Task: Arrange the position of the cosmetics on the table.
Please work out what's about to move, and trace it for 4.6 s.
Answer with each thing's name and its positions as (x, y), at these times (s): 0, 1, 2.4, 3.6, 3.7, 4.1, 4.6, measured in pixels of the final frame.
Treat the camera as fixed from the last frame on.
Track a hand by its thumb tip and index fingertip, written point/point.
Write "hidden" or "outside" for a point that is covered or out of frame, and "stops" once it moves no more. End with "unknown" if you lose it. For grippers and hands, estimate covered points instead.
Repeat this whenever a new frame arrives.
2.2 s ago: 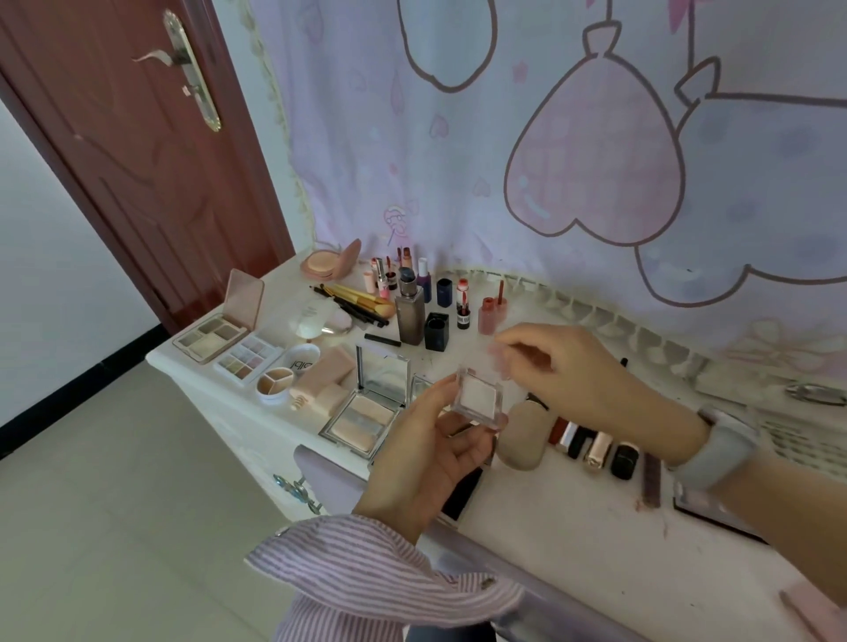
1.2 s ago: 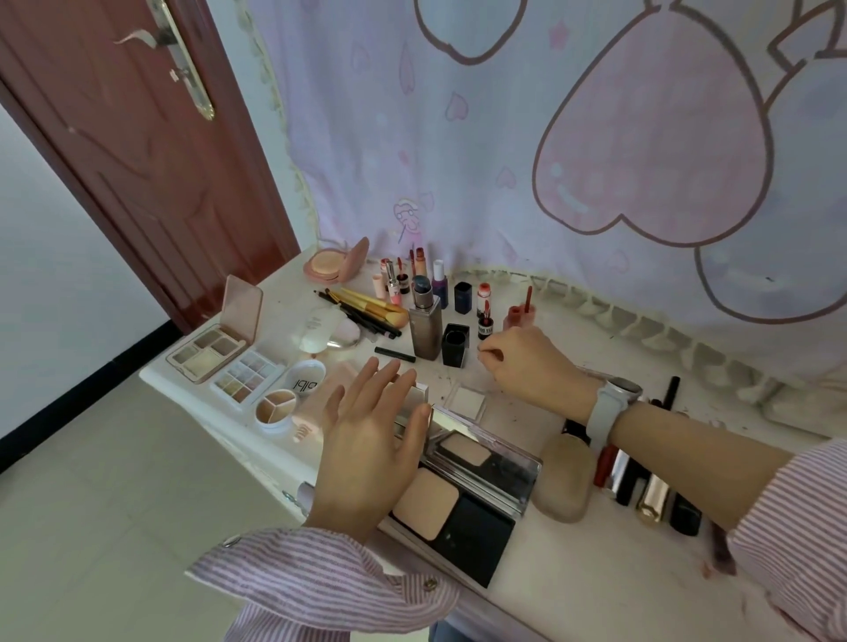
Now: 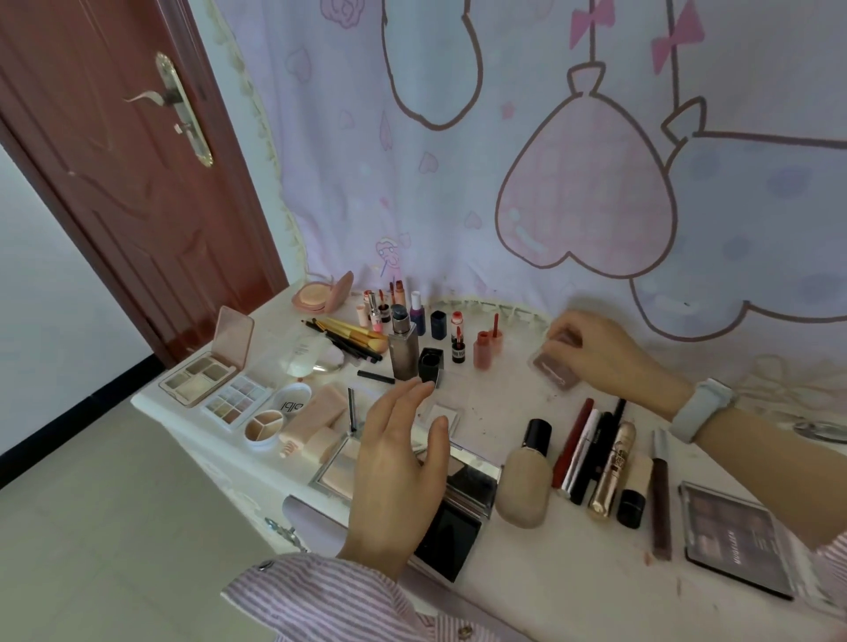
four-color eyeshadow palette with clear lid: (556, 368) (446, 393) (483, 409) (490, 427) stops
beige foundation bottle: (524, 487) (524, 487) (524, 487) (524, 487) (524, 487) (529, 474) (590, 509)
black foundation cap with applicator wand: (537, 436) (537, 436) (537, 436) (537, 436) (537, 440) (561, 433) (622, 466)
left hand: (440, 415)/(436, 378) (407, 367)/(450, 372) (469, 360)/(455, 385) (435, 437)/(423, 399) (439, 449)/(429, 413) (478, 469)/(476, 440) (620, 530)/(565, 448)
right hand: (543, 338)/(543, 336) (497, 405)/(468, 382) (523, 350)/(514, 362) (545, 419)/(508, 410) (547, 438)/(509, 429) (556, 439)/(537, 427) (608, 437)/(602, 448)

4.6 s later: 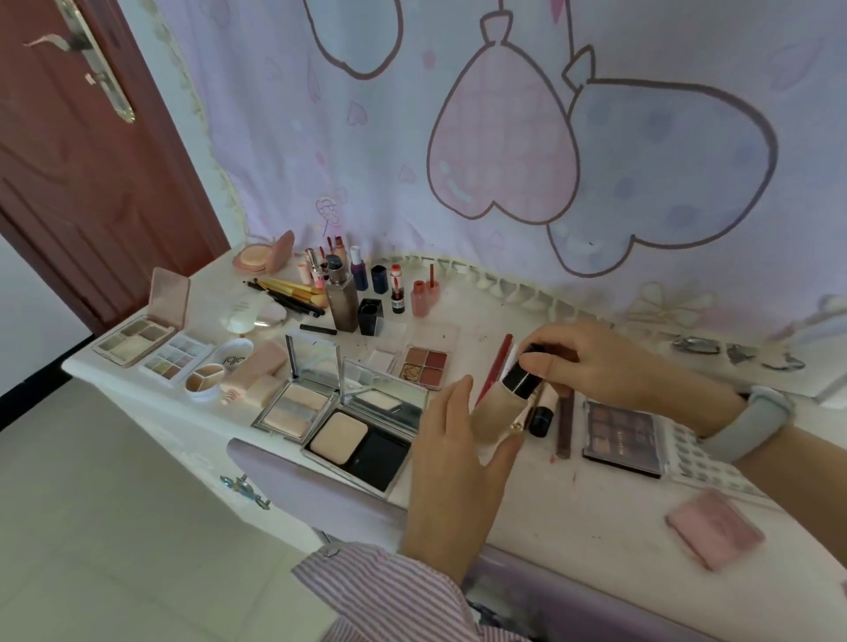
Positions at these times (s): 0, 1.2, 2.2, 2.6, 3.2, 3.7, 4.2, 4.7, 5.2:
beige foundation bottle: (494, 413) (499, 468) (496, 464) (496, 466) (496, 466) (496, 469) (496, 469) (459, 467) (436, 460)
black foundation cap with applicator wand: (523, 377) (536, 431) (552, 414) (544, 423) (547, 435) (562, 411) (567, 406) (606, 378) (523, 419)
left hand: (521, 431)/(479, 369) (523, 471)/(510, 440) (522, 472)/(503, 436) (523, 475)/(504, 438) (523, 475)/(504, 438) (524, 475)/(511, 445) (525, 476)/(511, 443) (486, 471)/(464, 440) (453, 479)/(417, 458)
right hand: (513, 355)/(509, 365) (521, 420)/(500, 398) (545, 382)/(535, 397) (543, 401)/(522, 405) (547, 429)/(523, 435) (566, 404)/(547, 405) (570, 395)/(553, 399) (609, 372)/(604, 364) (520, 429)/(499, 412)

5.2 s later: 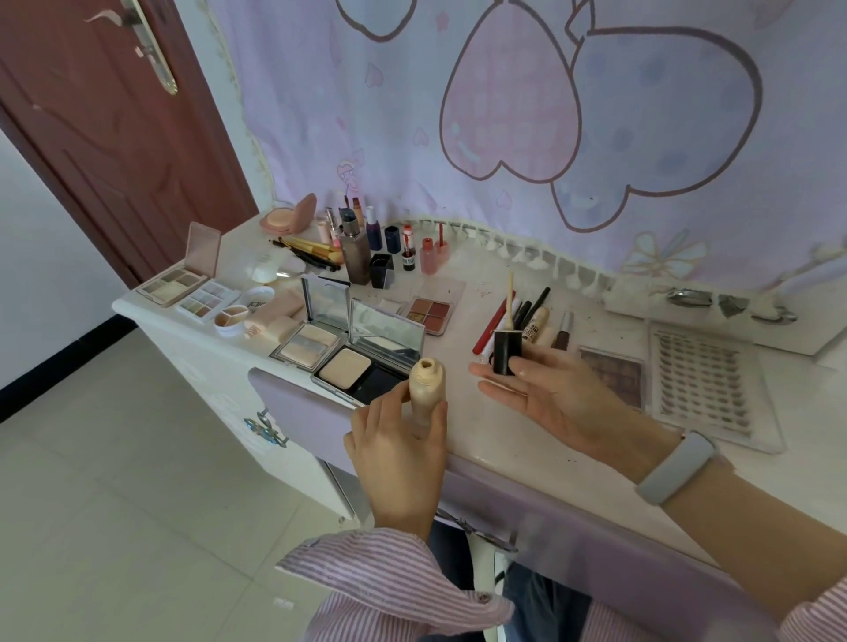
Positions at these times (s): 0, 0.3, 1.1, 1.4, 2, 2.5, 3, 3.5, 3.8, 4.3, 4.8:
black foundation cap with applicator wand: (507, 351) (465, 380) (458, 385) stops
red eyeliner pen: (491, 326) (491, 326) (491, 326) (482, 328) (474, 273) (469, 327) (467, 289) (453, 276) (415, 238) (468, 207) (482, 302)
small red eyeliner cap: hidden hidden hidden hidden hidden hidden hidden hidden (540, 242) (501, 231) (497, 258)
left hand: (441, 404)/(409, 384) (434, 397)/(404, 374) (392, 384)/(376, 356) (359, 345)/(352, 322) (364, 327)/(361, 301) (448, 326)/(442, 337) (443, 293)/(443, 295) (432, 278)/(433, 276) (383, 260)/(402, 261) (421, 241)/(429, 218) (391, 307)/(398, 294)
right hand: (503, 360)/(485, 345) (456, 391)/(461, 370) (505, 304)/(486, 303) (490, 304)/(471, 311) (487, 271)/(482, 275) (480, 326)/(462, 331) (476, 292)/(452, 284) (471, 281)/(456, 285) (477, 252)/(495, 170) (467, 195)/(458, 211) (472, 283)/(507, 247)

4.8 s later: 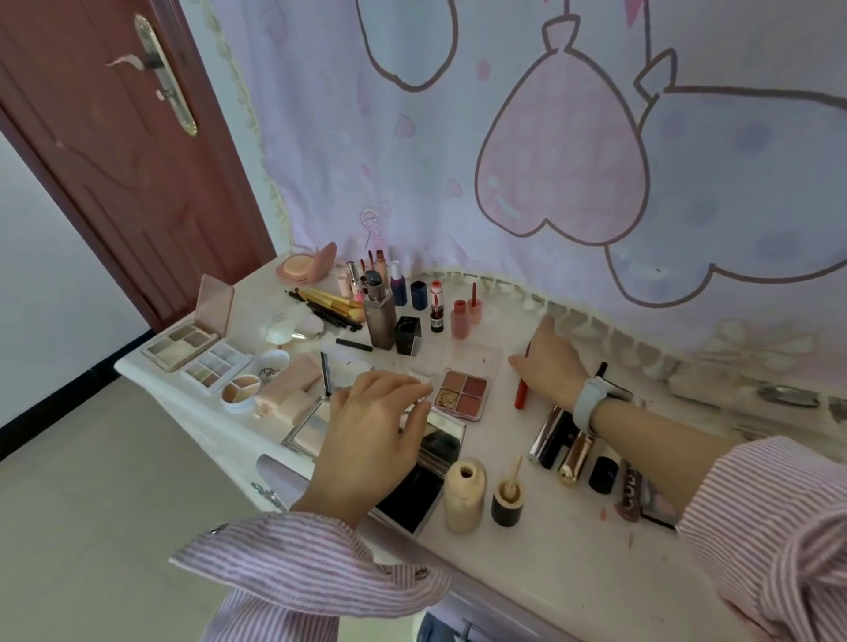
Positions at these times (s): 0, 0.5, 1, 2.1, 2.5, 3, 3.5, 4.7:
small red eyeliner cap: (552, 344) (543, 358) (536, 368) stops
slim silver mascara tube: (552, 418) (552, 418) (552, 423) (740, 549) (686, 620) (699, 596) (735, 587) (670, 541)
silver mascara cap with wand: (537, 447) (537, 447) (533, 446) (630, 583) (573, 586) (591, 593) (633, 586) (566, 519)
left hand: (426, 399)/(433, 380) (421, 428)/(434, 408) (417, 419)/(426, 398) (615, 607)/(638, 583) (553, 613)/(515, 554) (574, 590)/(556, 592) (637, 606)/(593, 636) (533, 538)/(530, 532)
right hand: (512, 354)/(551, 311) (555, 362)/(537, 374) (542, 426)/(521, 415) (752, 520)/(743, 504) (728, 608)/(691, 579) (757, 578)/(718, 552) (781, 536)/(750, 554) (683, 507)/(676, 520)

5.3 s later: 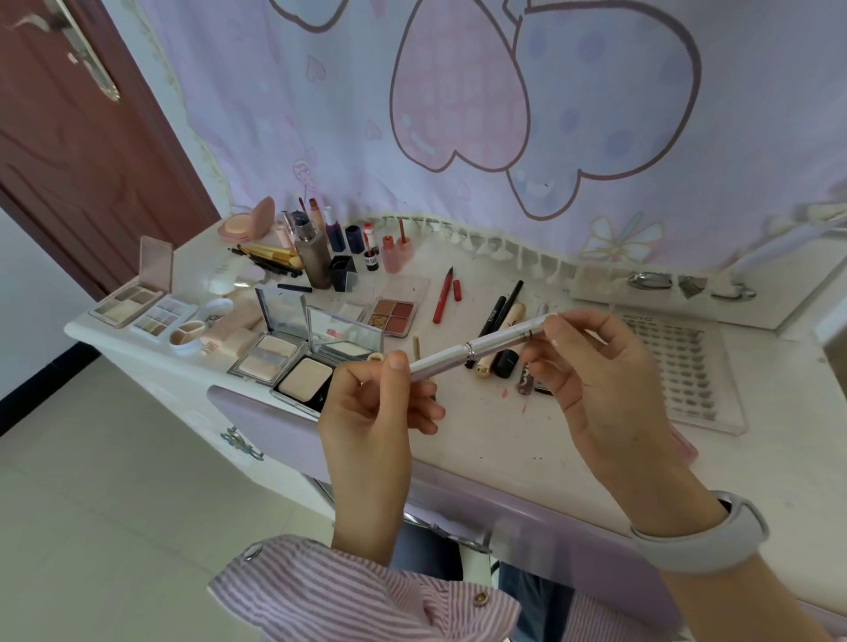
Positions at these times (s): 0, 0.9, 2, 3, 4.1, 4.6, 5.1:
slim silver mascara tube: (507, 336) (507, 168) (427, 222) (427, 224) (426, 231) stops
silver mascara cap with wand: (437, 363) (311, 223) (409, 238) (417, 249) stops
black eyeliner pen: (492, 319) (492, 319) (492, 319) (492, 319) (474, 347) (459, 315) (455, 250)
left hand: (394, 351)/(401, 372) (305, 221)/(313, 261) (412, 242)/(412, 242) (420, 251)/(417, 252) (396, 244)/(397, 246) (371, 199)/(382, 212) (324, 174)/(348, 178)
right hand: (548, 318)/(552, 312) (522, 181)/(505, 185) (428, 230)/(433, 238) (423, 236)/(420, 240) (468, 344)/(447, 340) (456, 307)/(437, 303) (477, 207)/(469, 178)

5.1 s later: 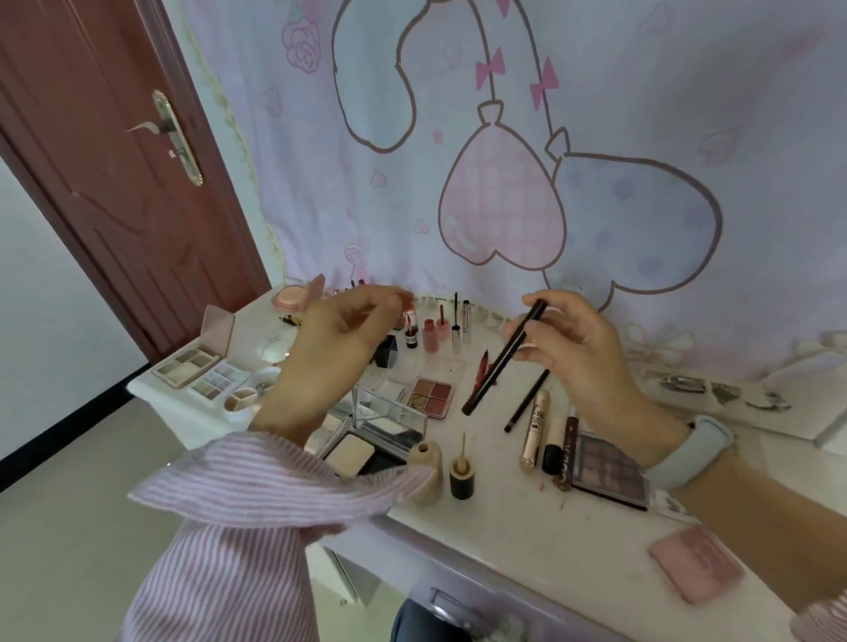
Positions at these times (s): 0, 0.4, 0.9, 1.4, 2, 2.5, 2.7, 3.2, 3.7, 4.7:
black eyeliner pen: (504, 357) (466, 408) (458, 430) (452, 427) (438, 366) (513, 366) (502, 368) (489, 378) stops
small black eyeliner cap: (533, 315) (513, 375) (484, 419) (500, 400) (503, 405) (510, 392) (511, 388) (515, 381) (515, 384) (518, 395)
thin black makeup pencil: (527, 401) (527, 401) (527, 401) (527, 401) (527, 401) (527, 401) (527, 401) (527, 401) (529, 402) (586, 433)
left hand: (399, 295)/(419, 300) (416, 381)/(449, 392) (473, 422)/(479, 415) (460, 432)/(472, 404) (445, 364)/(455, 356) (399, 386)/(400, 368) (399, 394)/(405, 382) (395, 407)/(404, 385) (395, 410)/(403, 385) (577, 477)/(577, 431)
right hand: (524, 321)/(520, 300) (500, 365)/(506, 372) (490, 395)/(484, 414) (517, 376)/(503, 386) (452, 405)/(459, 418) (514, 373)/(517, 366) (498, 373)/(509, 378) (510, 364)/(495, 353) (510, 421)/(493, 411) (616, 414)/(608, 413)

